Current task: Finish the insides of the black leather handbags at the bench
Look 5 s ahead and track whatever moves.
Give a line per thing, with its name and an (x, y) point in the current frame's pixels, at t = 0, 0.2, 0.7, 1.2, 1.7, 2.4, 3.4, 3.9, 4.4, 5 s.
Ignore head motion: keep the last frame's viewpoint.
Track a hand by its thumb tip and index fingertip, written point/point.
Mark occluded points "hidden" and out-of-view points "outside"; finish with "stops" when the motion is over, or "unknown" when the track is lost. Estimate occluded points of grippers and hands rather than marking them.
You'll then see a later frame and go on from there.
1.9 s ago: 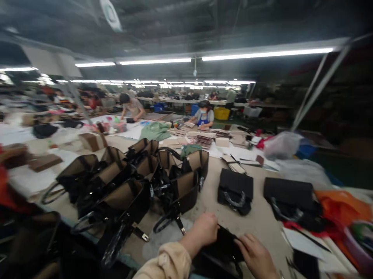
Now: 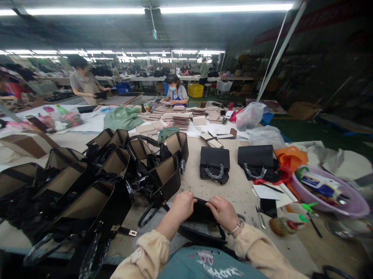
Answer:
right hand: (208, 203)/(209, 208) (208, 203)/(209, 208) (208, 203)/(210, 208) (207, 203)/(207, 205) (201, 200)/(202, 202) (203, 199)/(205, 204) (208, 203)/(210, 208) (207, 203)/(210, 208) (202, 199)/(204, 203) (203, 198)/(204, 202)

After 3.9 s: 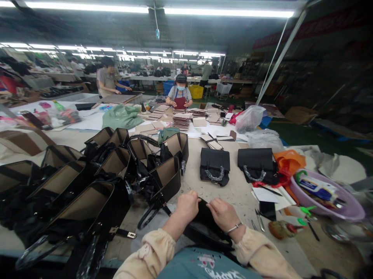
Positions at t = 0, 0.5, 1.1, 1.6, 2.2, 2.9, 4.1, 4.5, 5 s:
black leather handbag: (204, 226) (204, 227) (205, 227) (206, 226) (207, 226) (205, 227) (219, 223) (212, 220) (217, 228)
left hand: (198, 199)/(196, 201) (198, 199)/(196, 200) (198, 200)/(197, 202) (196, 199)/(196, 202) (196, 200)/(197, 202) (196, 210)/(192, 200) (196, 208)/(194, 190) (190, 198)/(194, 182) (196, 202)/(204, 185)
right hand: (209, 205)/(211, 210) (204, 201)/(205, 206) (205, 200)/(205, 205) (207, 206)/(209, 207) (205, 203)/(204, 202) (203, 200)/(203, 203) (218, 193)/(217, 196) (215, 192)/(214, 195) (220, 197)/(218, 199)

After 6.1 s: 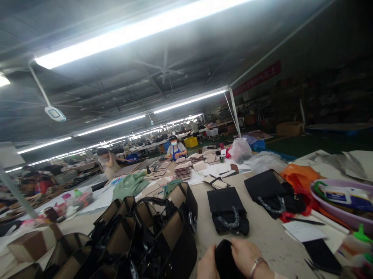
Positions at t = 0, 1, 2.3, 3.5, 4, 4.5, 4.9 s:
black leather handbag: (227, 263) outside outside outside outside outside outside
left hand: (217, 273)/(218, 247) outside outside outside outside outside outside
right hand: (235, 245)/(233, 250) outside outside outside outside outside outside

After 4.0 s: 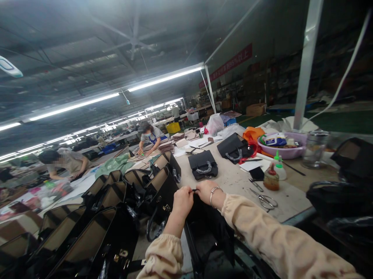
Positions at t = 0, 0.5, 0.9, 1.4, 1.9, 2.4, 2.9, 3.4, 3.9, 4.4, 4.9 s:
left hand: (191, 192)/(192, 194) (188, 199)/(187, 193) (185, 199)/(185, 192) (187, 197)/(188, 194) (185, 197)/(187, 194) (186, 196)/(188, 196) stops

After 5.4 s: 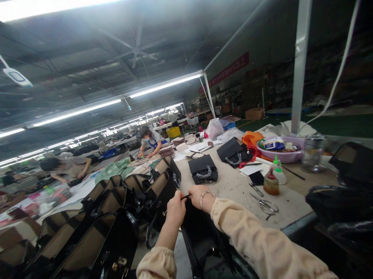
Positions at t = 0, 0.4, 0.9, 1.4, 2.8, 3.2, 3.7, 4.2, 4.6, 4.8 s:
black leather handbag: (206, 239) (202, 241) (203, 240) (203, 240) (201, 237) (196, 239) (199, 239) stops
left hand: (184, 200)/(184, 198) (181, 204)/(180, 201) (181, 203)/(181, 203) (181, 201)/(181, 203) (180, 201)/(179, 203) (178, 204)/(177, 199) (180, 205)/(177, 200) (178, 203)/(178, 205) stops

